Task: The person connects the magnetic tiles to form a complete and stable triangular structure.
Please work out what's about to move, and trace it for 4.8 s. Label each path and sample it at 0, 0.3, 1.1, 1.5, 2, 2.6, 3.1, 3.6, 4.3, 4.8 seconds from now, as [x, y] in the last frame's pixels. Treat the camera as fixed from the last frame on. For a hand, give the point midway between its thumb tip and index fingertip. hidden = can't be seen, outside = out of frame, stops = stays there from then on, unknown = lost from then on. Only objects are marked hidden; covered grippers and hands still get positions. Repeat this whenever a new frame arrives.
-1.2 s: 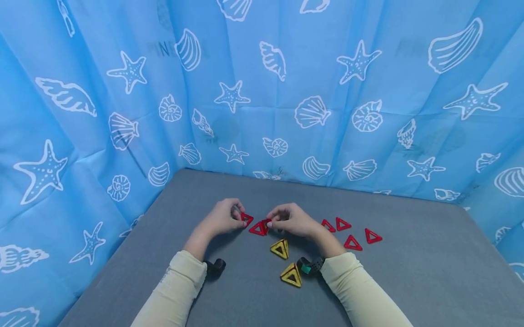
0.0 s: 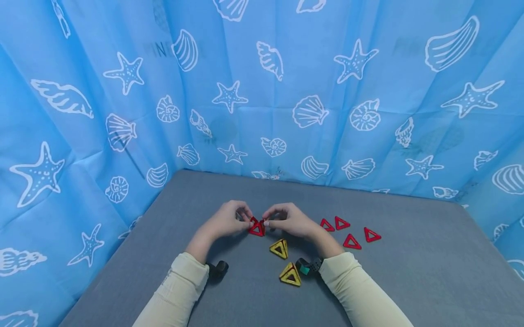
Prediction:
red and yellow triangular tile: [254, 223] [255, 224] [256, 225] [257, 224] [256, 225] [255, 228] [259, 232] [262, 231] stops
red and yellow triangular tile: hidden hidden hidden [302, 227] [302, 225] [302, 225] [296, 225] [288, 226] [275, 229] [275, 229]
left hand: [257, 222] [258, 223] [263, 224] [263, 223] [263, 224] [262, 226] [263, 229] stops
right hand: [270, 221] [269, 222] [275, 215] [283, 210] [304, 218] [309, 225] [304, 225] [296, 226] [284, 228] [287, 229]

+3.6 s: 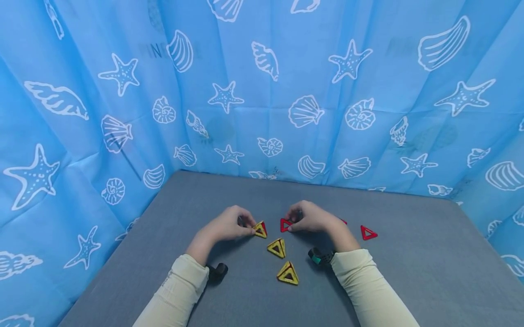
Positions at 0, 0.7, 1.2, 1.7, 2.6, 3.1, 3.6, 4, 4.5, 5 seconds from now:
red and yellow triangular tile: [285, 225] [273, 229] [273, 229] [271, 227] [268, 228] hidden hidden hidden hidden hidden
left hand: [260, 230] [262, 233] [262, 233] [262, 233] [263, 234] [263, 234] [263, 235] [266, 231] [304, 244] [343, 253]
right hand: [293, 225] [282, 227] [284, 228] [279, 225] [272, 226] [271, 227] [272, 227] [288, 215] [341, 221] [372, 230]

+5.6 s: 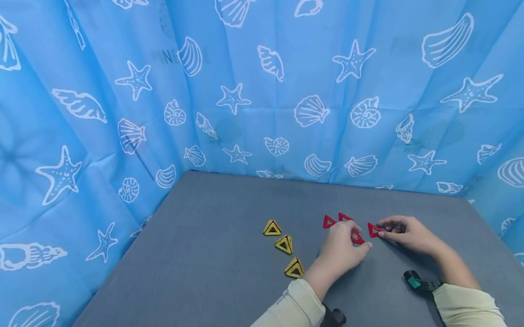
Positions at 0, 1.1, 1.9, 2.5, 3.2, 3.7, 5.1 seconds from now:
red and yellow triangular tile: [374, 231] [366, 237] [364, 236] [364, 237] [363, 237] stops
red and yellow triangular tile: [329, 223] [329, 223] [331, 222] [332, 222] [334, 225] [337, 229] [353, 238]
left hand: [372, 238] [362, 242] [352, 227] [337, 222] [339, 227] [344, 231] [359, 238]
right hand: [385, 230] [376, 236] [375, 231] [374, 231] [374, 231] [374, 230] [368, 232]

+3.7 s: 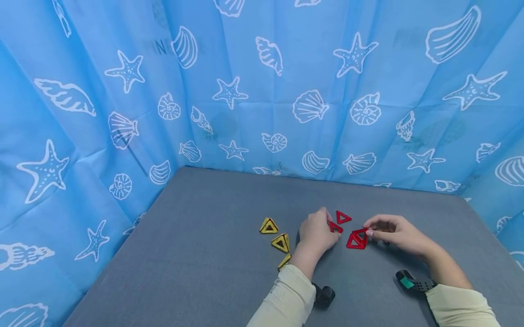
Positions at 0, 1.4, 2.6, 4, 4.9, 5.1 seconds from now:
red and yellow triangular tile: [335, 228] [352, 237] [352, 236] [353, 240] [356, 234] [357, 232]
left hand: [342, 229] [357, 237] [358, 237] [349, 227] [347, 234] [348, 231]
right hand: [371, 229] [366, 231] [362, 232] [365, 237] [370, 238] [370, 237]

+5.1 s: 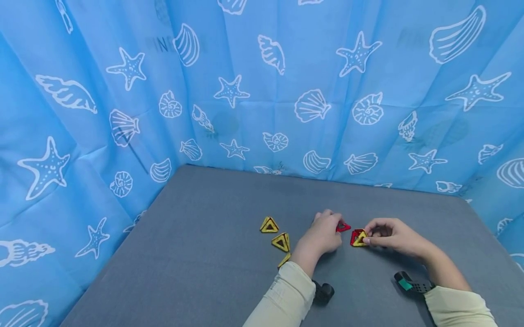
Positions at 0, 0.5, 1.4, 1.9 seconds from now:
red and yellow triangular tile: [343, 227] [347, 233] [353, 234] [355, 234]
left hand: [348, 231] [348, 232] [357, 233] [360, 234]

